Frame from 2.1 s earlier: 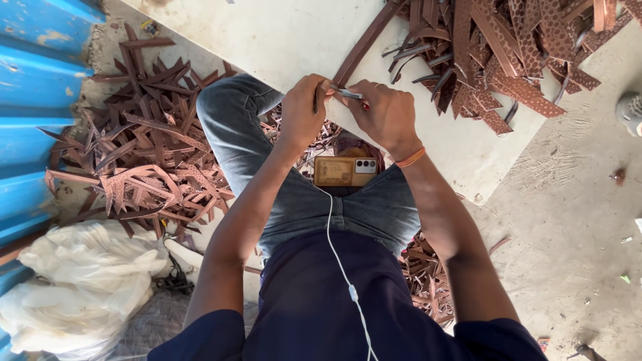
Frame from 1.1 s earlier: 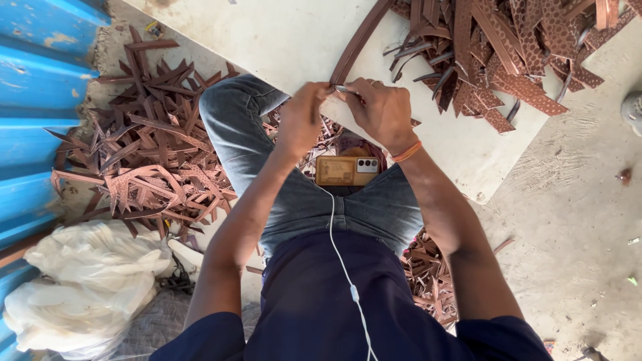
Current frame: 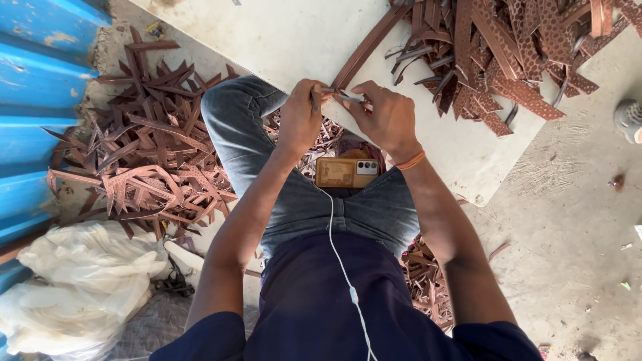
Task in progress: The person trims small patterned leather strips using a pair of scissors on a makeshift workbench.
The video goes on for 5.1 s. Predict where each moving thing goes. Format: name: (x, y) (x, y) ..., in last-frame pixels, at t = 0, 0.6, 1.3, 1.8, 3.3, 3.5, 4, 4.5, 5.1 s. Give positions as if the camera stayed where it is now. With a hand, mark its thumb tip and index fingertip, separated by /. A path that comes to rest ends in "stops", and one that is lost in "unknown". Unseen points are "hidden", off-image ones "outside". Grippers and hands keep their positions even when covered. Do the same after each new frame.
small red-handled scissors: (351, 96) (352, 93) (347, 96) (342, 95) (337, 95) (336, 93) (357, 121) (324, 136) (430, 137)
V-shaped brown leather strap: (346, 74) (348, 73) (345, 74) (342, 74) (339, 76) (338, 77) (336, 91) hidden hidden
left hand: (319, 84)/(322, 89) (320, 80)/(324, 86) (310, 85)/(315, 94) (308, 80)/(314, 91) (312, 102)/(317, 101) (286, 118)/(298, 113) (284, 133)/(288, 134) (311, 141)/(311, 132) (340, 155)/(333, 153)
right hand: (345, 97)/(358, 91) (343, 96)/(356, 89) (341, 100)/(352, 92) (339, 100)/(350, 94) (331, 100)/(340, 93) (333, 97)/(340, 94) (346, 126)/(360, 107) (309, 147)/(310, 121) (420, 135)/(430, 123)

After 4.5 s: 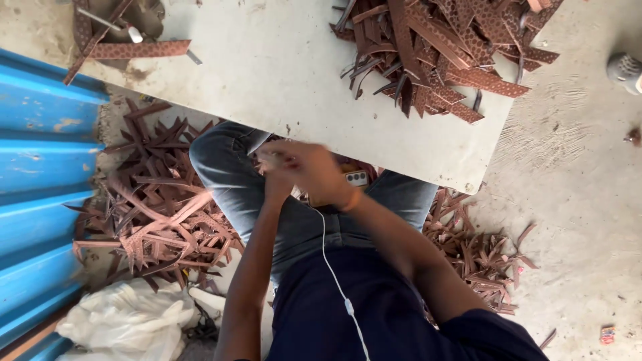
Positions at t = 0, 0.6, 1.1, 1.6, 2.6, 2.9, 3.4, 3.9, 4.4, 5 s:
small red-handled scissors: (279, 159) (386, 135) (383, 130) (381, 134) (393, 134) (416, 134) (356, 141) (355, 118) (354, 142) (330, 140)
V-shaped brown leather strap: hidden hidden hidden hidden (304, 80) (303, 119) (315, 117) (314, 116) (323, 122) (322, 120)
left hand: (287, 165)/(286, 157) (318, 171)/(312, 170) (322, 168)/(316, 168) (318, 173)/(316, 173) (305, 89)/(308, 83) (299, 130)/(302, 121) (305, 122)/(304, 111) (319, 136)/(314, 126) (318, 130)/(318, 127) (322, 132)/(319, 130)
right hand: (267, 173)/(263, 149) (375, 135)/(381, 122) (372, 132)/(379, 118) (370, 133)/(377, 120) (385, 134)/(386, 122) (402, 128)/(392, 124) (349, 143)/(354, 132) (332, 121)/(338, 121) (337, 144)/(343, 126) (334, 142)/(334, 134)

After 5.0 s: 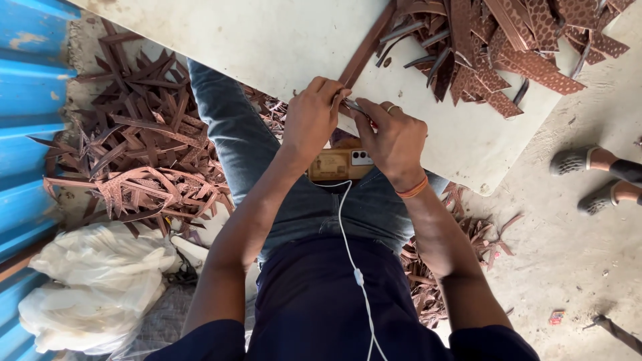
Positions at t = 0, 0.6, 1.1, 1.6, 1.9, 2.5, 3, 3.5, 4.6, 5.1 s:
small red-handled scissors: (354, 106) (355, 103) (353, 101) (353, 104) (354, 104) (386, 107) (376, 111) (360, 108) (361, 102) (352, 99)
left hand: (345, 94)/(342, 91) (336, 97)/(335, 96) (338, 110)/(339, 103) (339, 109)/(337, 102) (334, 101)/(333, 96) (353, 102)/(346, 97) (341, 97)/(334, 97) (341, 93)/(329, 98) (335, 95)/(330, 98) (334, 98)/(327, 99)
right hand: (359, 110)/(360, 100) (355, 107)/(360, 95) (355, 106)/(359, 95) (354, 107)/(360, 100) (357, 108)/(361, 101) (376, 113)/(381, 99) (355, 114)/(368, 99) (361, 110)/(363, 102) (356, 102)/(363, 95) (348, 100)/(354, 97)

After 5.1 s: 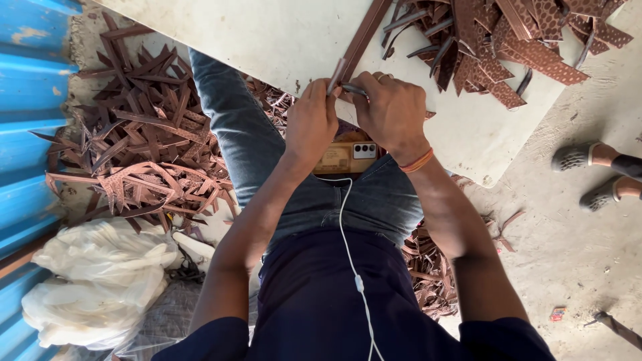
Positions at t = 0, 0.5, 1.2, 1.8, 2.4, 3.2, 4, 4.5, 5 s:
small red-handled scissors: (354, 90) (353, 92) (350, 97) (351, 94) (349, 99) (346, 92) (346, 96) (344, 96) (374, 123)
V-shaped brown leather strap: (347, 70) (347, 73) (348, 78) (350, 76) (345, 78) (346, 73) (344, 77) (347, 76) (368, 102)
left hand: (336, 90)/(329, 91) (331, 87)/(327, 89) (330, 86)/(327, 90) (328, 91)/(322, 94) (317, 80)/(314, 89) (320, 84)/(317, 88) (308, 77)/(310, 89) (308, 75)/(311, 85) (252, 92)/(252, 92)
right hand: (350, 91)/(357, 88) (352, 94)/(358, 87) (345, 99)/(358, 96) (346, 97)/(358, 89) (347, 102)/(355, 94) (341, 95)/(354, 89) (339, 99)/(355, 93) (338, 99)/(352, 94) (355, 130)/(369, 118)

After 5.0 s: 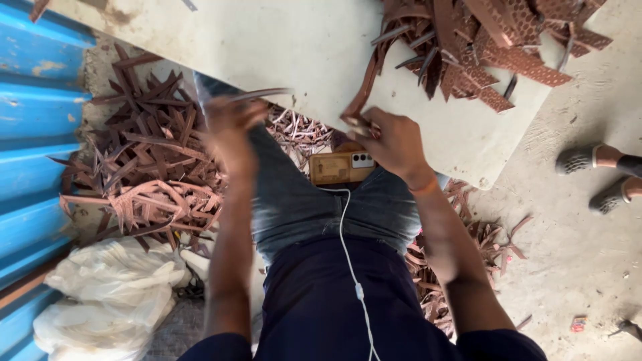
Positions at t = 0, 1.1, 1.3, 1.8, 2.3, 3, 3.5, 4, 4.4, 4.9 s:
small red-handled scissors: (363, 125) (377, 116) (365, 132) (423, 126) (387, 119) (356, 97) (333, 100) stops
V-shaped brown leather strap: hidden (300, 77) (283, 96) (315, 89) (318, 82) stops
left hand: (245, 103)/(245, 103) (296, 121)/(305, 114) (301, 104)/(303, 87) (278, 74)/(306, 50) (320, 102)/(317, 87) (310, 97)/(316, 89) (314, 83)/(313, 88) stops
right hand: (346, 133)/(359, 121) (368, 119)/(360, 106) (349, 140)/(346, 125) (406, 119)/(401, 107) (368, 114)/(374, 108) (333, 100)/(338, 92) stops

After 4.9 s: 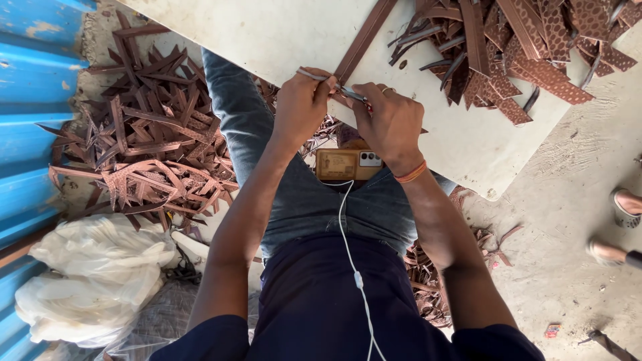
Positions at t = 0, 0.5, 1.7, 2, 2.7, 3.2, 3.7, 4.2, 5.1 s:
left hand: (332, 78)/(332, 84) (330, 77)/(331, 79) (328, 90)/(327, 90) (323, 88)/(324, 90) (328, 91)/(326, 91) (321, 87)/(323, 88) (323, 84)/(322, 87) (319, 78)/(320, 85) (322, 92)/(323, 90)

